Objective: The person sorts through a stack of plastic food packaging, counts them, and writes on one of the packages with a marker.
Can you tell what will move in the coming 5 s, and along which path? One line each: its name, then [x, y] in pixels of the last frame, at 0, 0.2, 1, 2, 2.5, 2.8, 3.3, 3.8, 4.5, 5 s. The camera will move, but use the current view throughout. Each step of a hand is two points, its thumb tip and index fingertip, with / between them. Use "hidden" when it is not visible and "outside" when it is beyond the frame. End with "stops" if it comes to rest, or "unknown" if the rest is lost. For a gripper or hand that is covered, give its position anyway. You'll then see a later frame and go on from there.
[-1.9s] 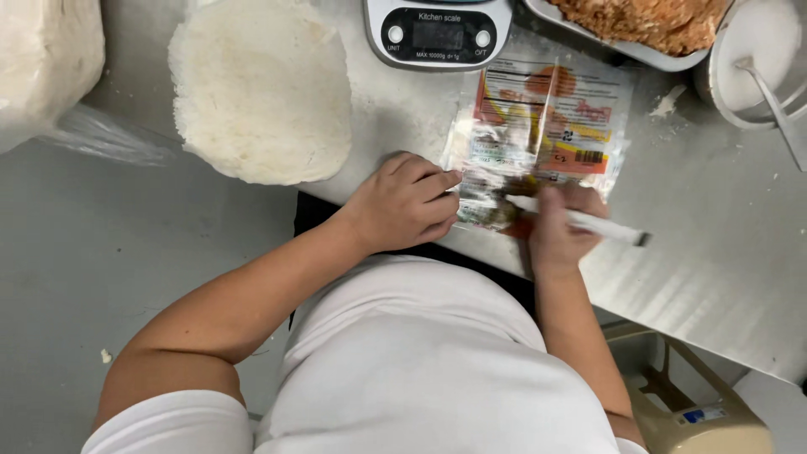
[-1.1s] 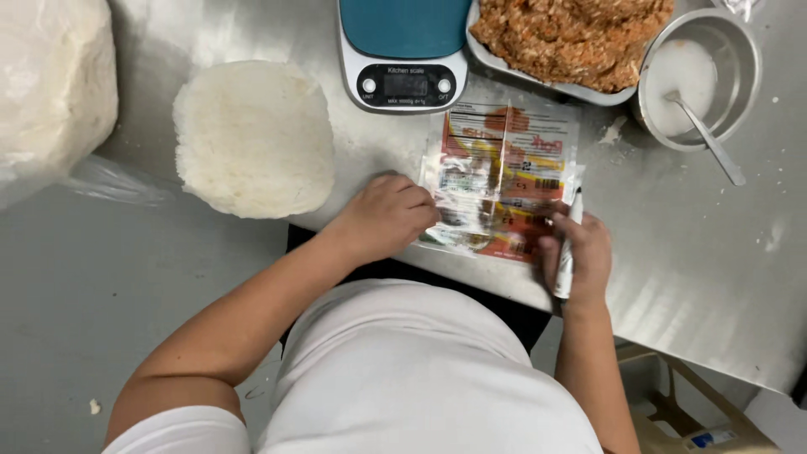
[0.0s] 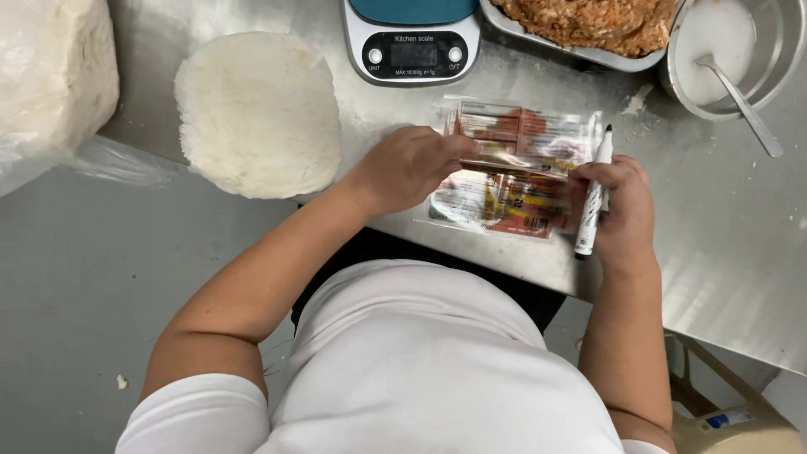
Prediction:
white marker pen: [594, 194] [604, 182] [514, 242] [577, 246] [576, 265] [565, 224] [527, 219] [549, 252] [569, 250] [573, 226]
left hand: [456, 166]/[477, 143] [448, 171]/[472, 154] [438, 224]/[440, 200] [442, 220]/[440, 198] [465, 198]/[461, 184] [454, 178]/[470, 154] [441, 185]/[442, 200] [446, 216]/[443, 199] stops
right hand: [570, 188]/[579, 173] [572, 182]/[593, 167] [479, 219]/[492, 225] [550, 213]/[554, 238] [562, 250]/[553, 245] [520, 207]/[537, 200] [486, 190]/[501, 197] [514, 220]/[529, 223] [540, 226]/[559, 221] [533, 201]/[549, 204]

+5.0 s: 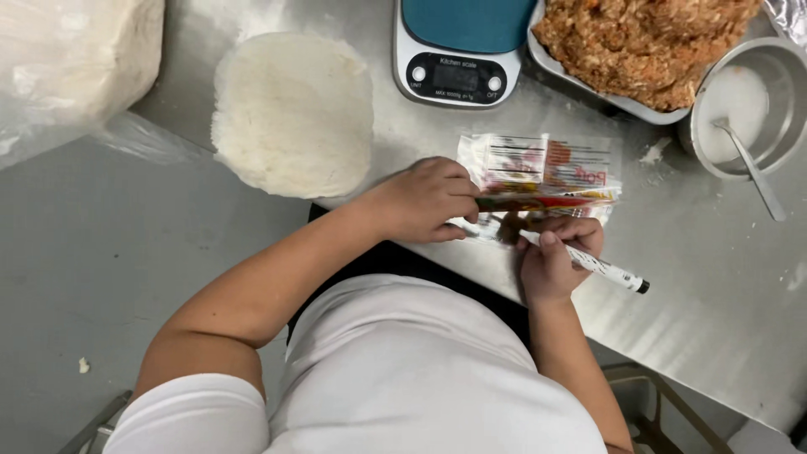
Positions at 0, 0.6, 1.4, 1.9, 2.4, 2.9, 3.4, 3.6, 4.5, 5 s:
white marker pen: [585, 260] [564, 251] [581, 269] [587, 271] [623, 268] [600, 270] [623, 277] [611, 308] [543, 250] [551, 264]
left hand: [464, 233]/[464, 215] [464, 235]/[463, 215] [462, 233]/[462, 214] [462, 232]/[462, 214] [466, 232]/[463, 210] [466, 232]/[461, 210] [472, 227]/[464, 211] [484, 215]/[476, 207] [462, 211]/[460, 217] [462, 230]/[460, 214]
right hand: [550, 230]/[563, 235] [521, 224]/[538, 229] [545, 231]/[555, 246] [555, 235]/[565, 251] [592, 229]/[597, 254] [568, 230]/[575, 250] [593, 241]/[598, 265] [584, 277]/[591, 291] [507, 215]/[517, 230] [512, 228]/[522, 242]

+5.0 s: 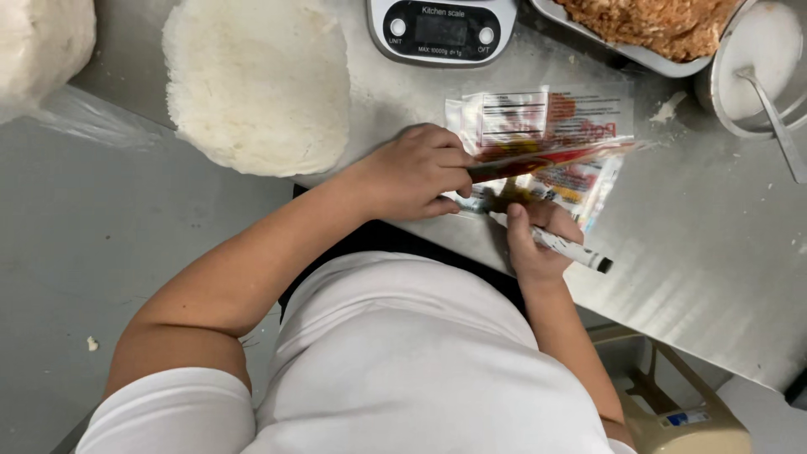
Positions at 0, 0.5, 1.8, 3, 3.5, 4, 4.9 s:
white marker pen: [552, 242] [602, 243] [545, 223] [607, 245] [589, 261] [568, 242] [577, 241]
left hand: [457, 210]/[455, 193] [456, 210]/[453, 192] [462, 181]/[479, 186] [468, 214]/[463, 188] [474, 200]/[479, 178] [459, 181]/[466, 189] [461, 200]/[458, 192]
right hand: [511, 205]/[521, 219] [566, 202]/[574, 223] [509, 184]/[519, 205] [575, 202]/[577, 229] [550, 228]/[558, 241] [535, 206]/[548, 220] [545, 203]/[551, 226]

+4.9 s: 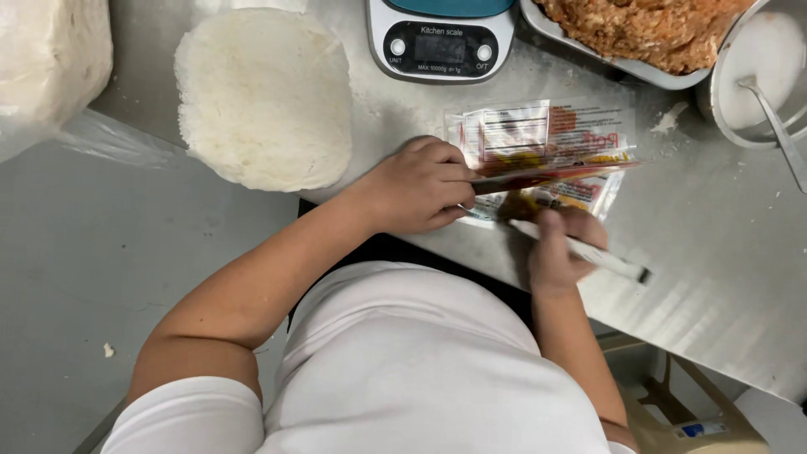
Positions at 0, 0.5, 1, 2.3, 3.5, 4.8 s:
white marker pen: [581, 250] [610, 257] [598, 280] [622, 252] [561, 233] [606, 287]
left hand: [464, 210]/[462, 202] [467, 213]/[460, 201] [482, 208]/[477, 187] [464, 221]/[459, 206] [463, 186]/[477, 184] [461, 219]/[461, 205]
right hand: [549, 212]/[555, 234] [580, 214]/[583, 243] [570, 251]/[579, 272] [589, 214]/[595, 240] [530, 197]/[539, 216] [582, 238]/[584, 258]

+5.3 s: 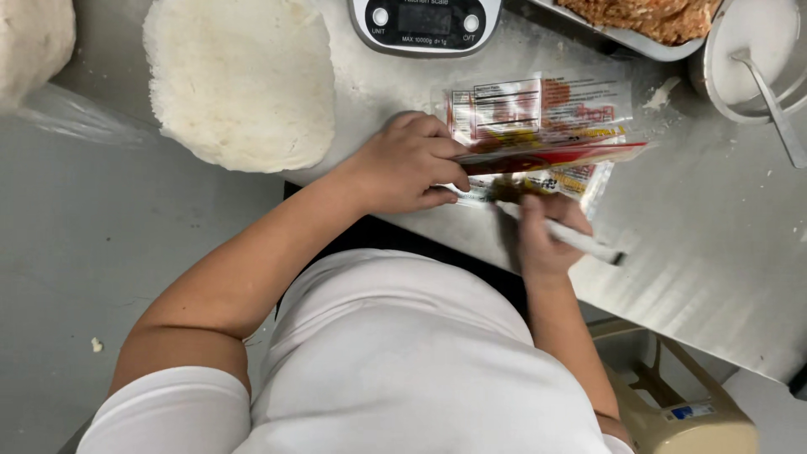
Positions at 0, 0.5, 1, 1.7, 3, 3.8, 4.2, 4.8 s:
stack of printed plastic food bags: [537, 149] [529, 147] [532, 142] [540, 141] [528, 142] [529, 167] [519, 163] [519, 163]
white marker pen: [562, 232] [606, 237] [604, 272] [549, 209] [603, 235] [661, 279] [571, 256] [598, 270]
left hand: [454, 201]/[450, 186] [456, 200]/[454, 185] [470, 169]/[469, 161] [458, 167]/[483, 161] [456, 202]/[457, 178] [450, 249]/[456, 228] [441, 247]/[435, 219] [605, 123]/[623, 85]
right hand: [530, 197]/[538, 215] [575, 198]/[581, 225] [570, 238]/[576, 255] [521, 171]/[525, 192] [570, 195]/[574, 222] [651, 253]/[675, 244] [529, 248]/[574, 208] [573, 245]/[600, 225]

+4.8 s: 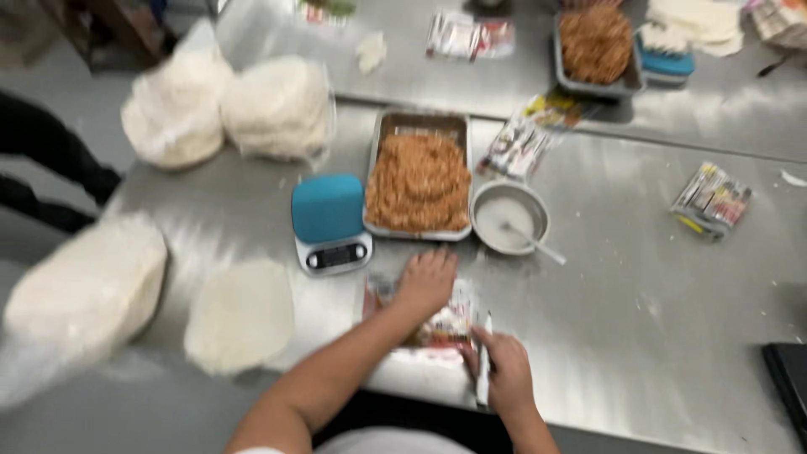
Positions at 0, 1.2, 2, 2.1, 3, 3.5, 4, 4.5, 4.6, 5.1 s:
stack of printed plastic food bags: [419, 318] [419, 318] [419, 318] [419, 318] [419, 318] [418, 323] [417, 327] [416, 305] [422, 321] [396, 309]
white marker pen: [484, 361] [509, 349] [485, 348] [470, 338] [628, 328] [585, 291] [585, 291] [585, 291] [585, 291] hidden
black marker cap: hidden hidden [471, 324] [457, 342] [532, 292] [577, 262] [577, 262] [577, 262] [577, 262] hidden
left hand: [451, 273]/[454, 254] [442, 261]/[443, 261] [444, 301]/[450, 295] [439, 314]/[443, 306] [418, 295]/[423, 279] [401, 307]/[395, 274] [391, 307]/[396, 266] [381, 309]/[378, 278] [379, 310]/[380, 291] [364, 306]/[365, 309]
right hand: [465, 351]/[473, 330] [498, 336]/[500, 322] [454, 334]/[466, 325] [456, 349]/[466, 321] [592, 338]/[608, 331] [538, 300]/[551, 297] [459, 330]/[461, 316] [448, 321]/[453, 311] [456, 327]/[454, 312] [514, 156]/[523, 147]

